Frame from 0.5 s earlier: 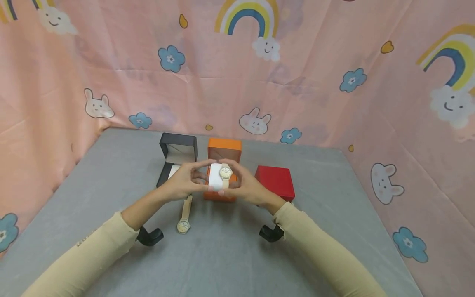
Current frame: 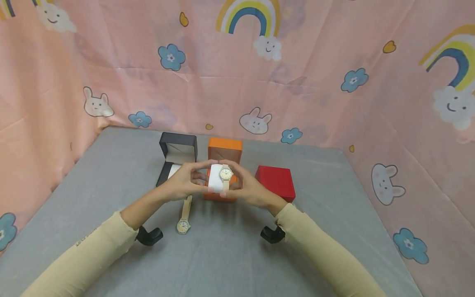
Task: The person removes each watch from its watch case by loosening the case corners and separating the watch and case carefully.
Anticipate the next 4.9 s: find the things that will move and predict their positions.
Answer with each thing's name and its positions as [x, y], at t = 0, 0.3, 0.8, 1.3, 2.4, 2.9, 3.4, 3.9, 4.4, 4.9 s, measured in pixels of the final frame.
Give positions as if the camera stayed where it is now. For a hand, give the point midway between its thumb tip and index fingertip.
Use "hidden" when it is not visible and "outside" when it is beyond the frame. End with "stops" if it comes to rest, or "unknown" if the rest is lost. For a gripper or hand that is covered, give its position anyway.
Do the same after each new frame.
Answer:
cream watch with round face: [226, 177] [227, 176] [229, 173] [227, 173] [229, 173] [232, 178] [238, 184] [238, 189] [238, 193] [238, 198]
right hand: [225, 177] [227, 178] [230, 170] [231, 167] [235, 167] [239, 172] [242, 176] [244, 182] [244, 186] [244, 190]

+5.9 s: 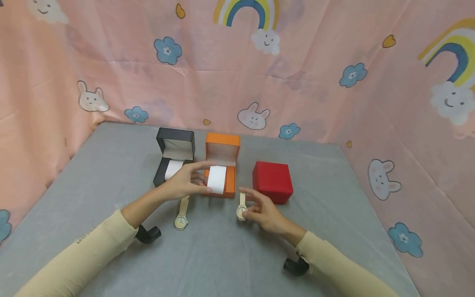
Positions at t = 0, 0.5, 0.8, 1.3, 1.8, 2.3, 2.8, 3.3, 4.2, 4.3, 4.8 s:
cream watch with round face: [242, 209] [239, 217] stops
right hand: [248, 201] [245, 209] [244, 210] [243, 212] [243, 213] [243, 214] [244, 213] [245, 213] [246, 210] [247, 209] [248, 205]

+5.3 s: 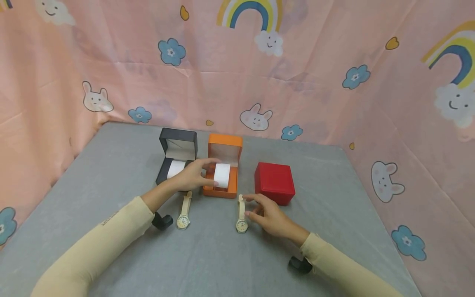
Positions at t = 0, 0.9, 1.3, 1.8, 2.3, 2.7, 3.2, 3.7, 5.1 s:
left hand: [227, 173] [228, 175] [228, 176] [230, 173] [238, 164] [257, 168] [272, 174] [279, 179] [278, 181]
right hand: [251, 205] [252, 206] [253, 206] [261, 206] [279, 193] [295, 180] [306, 177] [298, 186] [290, 184]

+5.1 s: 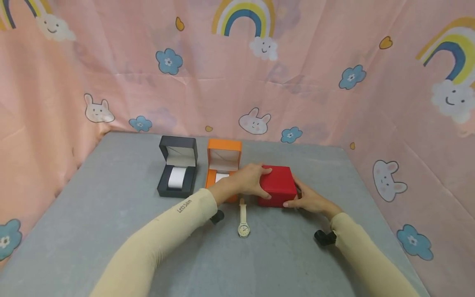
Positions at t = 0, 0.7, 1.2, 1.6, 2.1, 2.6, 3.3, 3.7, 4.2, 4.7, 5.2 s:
left hand: [278, 183] [279, 181] [279, 179] [279, 177] [279, 174] [279, 171] [278, 168] [280, 163] [277, 151] stops

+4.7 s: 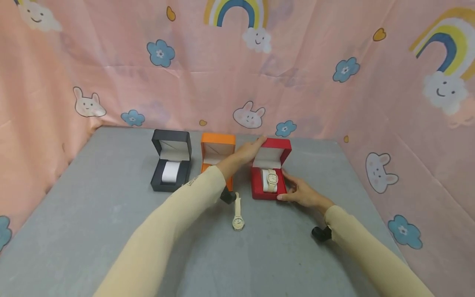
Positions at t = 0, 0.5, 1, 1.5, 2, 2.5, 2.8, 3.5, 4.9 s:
square-faced cream watch on white cushion: [271, 180] [271, 180] [271, 180] [271, 180] [271, 180] [271, 180] [271, 180] [272, 181] [266, 172]
left hand: [269, 142] [270, 143] [267, 143] [261, 147] [262, 163] [269, 176] [270, 176] [273, 179] [273, 170]

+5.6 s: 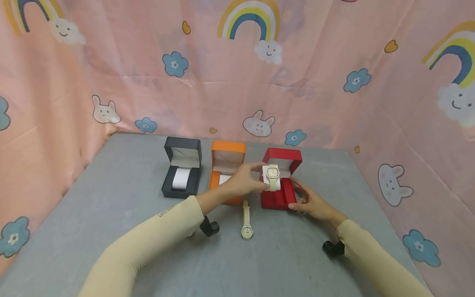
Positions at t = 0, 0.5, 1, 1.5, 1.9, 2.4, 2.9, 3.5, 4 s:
square-faced cream watch on white cushion: [272, 177] [257, 174] [246, 176] [234, 178] [229, 174] [224, 169] [228, 175] [231, 177] [233, 179]
left hand: [275, 175] [260, 172] [247, 173] [237, 175] [232, 172] [227, 168] [230, 172] [233, 174] [234, 175]
right hand: [295, 191] [295, 191] [295, 190] [296, 190] [299, 191] [303, 180] [285, 181] [255, 182] [239, 178]

